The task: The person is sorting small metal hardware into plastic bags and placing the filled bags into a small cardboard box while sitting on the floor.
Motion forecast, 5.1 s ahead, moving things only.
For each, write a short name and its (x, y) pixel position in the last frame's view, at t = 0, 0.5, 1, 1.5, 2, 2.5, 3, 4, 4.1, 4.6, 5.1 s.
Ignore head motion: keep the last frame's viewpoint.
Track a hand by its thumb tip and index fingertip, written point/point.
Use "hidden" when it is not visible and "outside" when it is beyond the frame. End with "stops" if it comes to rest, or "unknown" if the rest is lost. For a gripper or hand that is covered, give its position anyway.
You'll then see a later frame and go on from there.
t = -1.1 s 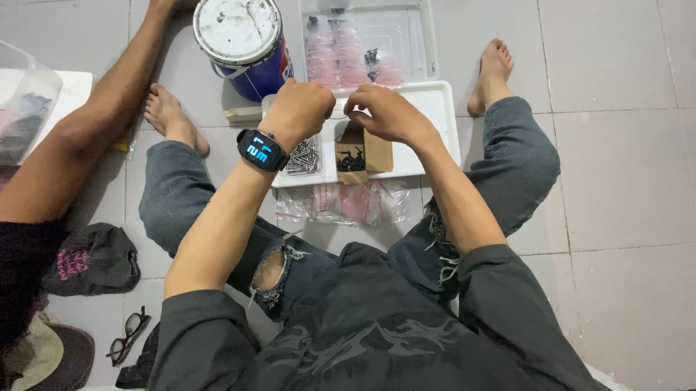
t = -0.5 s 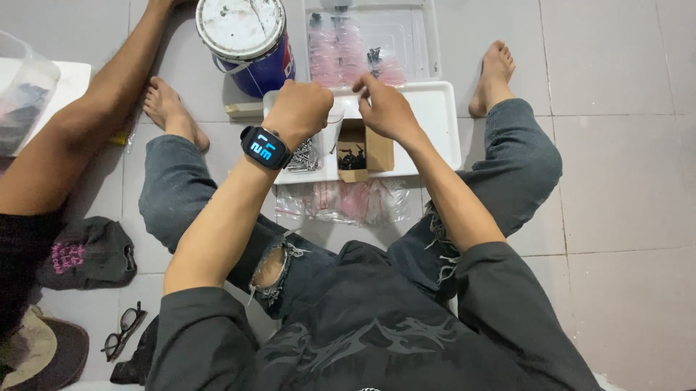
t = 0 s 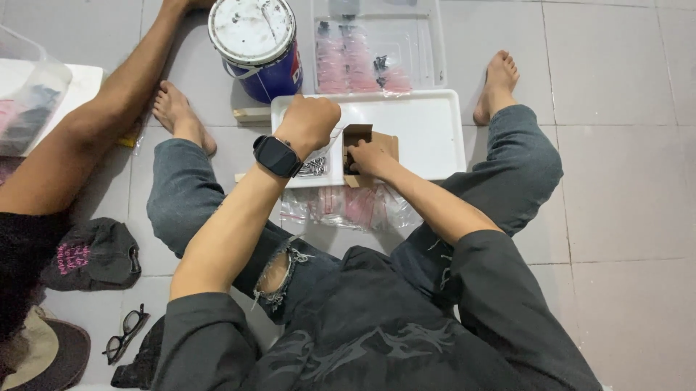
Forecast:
small clear plastic zip bag: (335, 136) (335, 136) (344, 133) (345, 134) (348, 144) (345, 136) (348, 134) (340, 126) stops
left hand: (317, 127)/(323, 125) (319, 123)/(326, 124) (322, 123)/(329, 126) (327, 130)/(330, 139) (328, 131)/(334, 143) (326, 124)/(330, 136) (329, 123)/(333, 133) (321, 117)/(324, 119) stops
right hand: (354, 169)/(354, 152) (357, 165)/(356, 161) (360, 168)/(354, 164) (357, 172)/(355, 166) (357, 171)/(356, 169) (378, 119)/(378, 115) (357, 116)/(359, 115) (358, 166)/(361, 163) (359, 171)/(362, 167) (365, 161)/(364, 164) (365, 162)/(363, 164)

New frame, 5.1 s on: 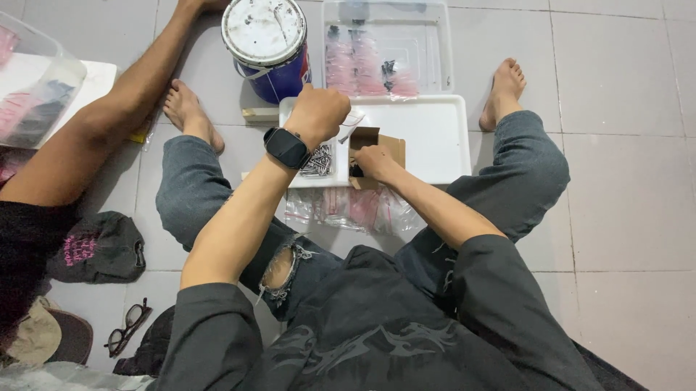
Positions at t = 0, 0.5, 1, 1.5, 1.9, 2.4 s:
right hand: (369, 162)/(367, 164) (368, 164)/(366, 165) (368, 165)/(364, 163) (366, 167)/(362, 166) (363, 165)/(362, 163) (373, 106)/(378, 103)

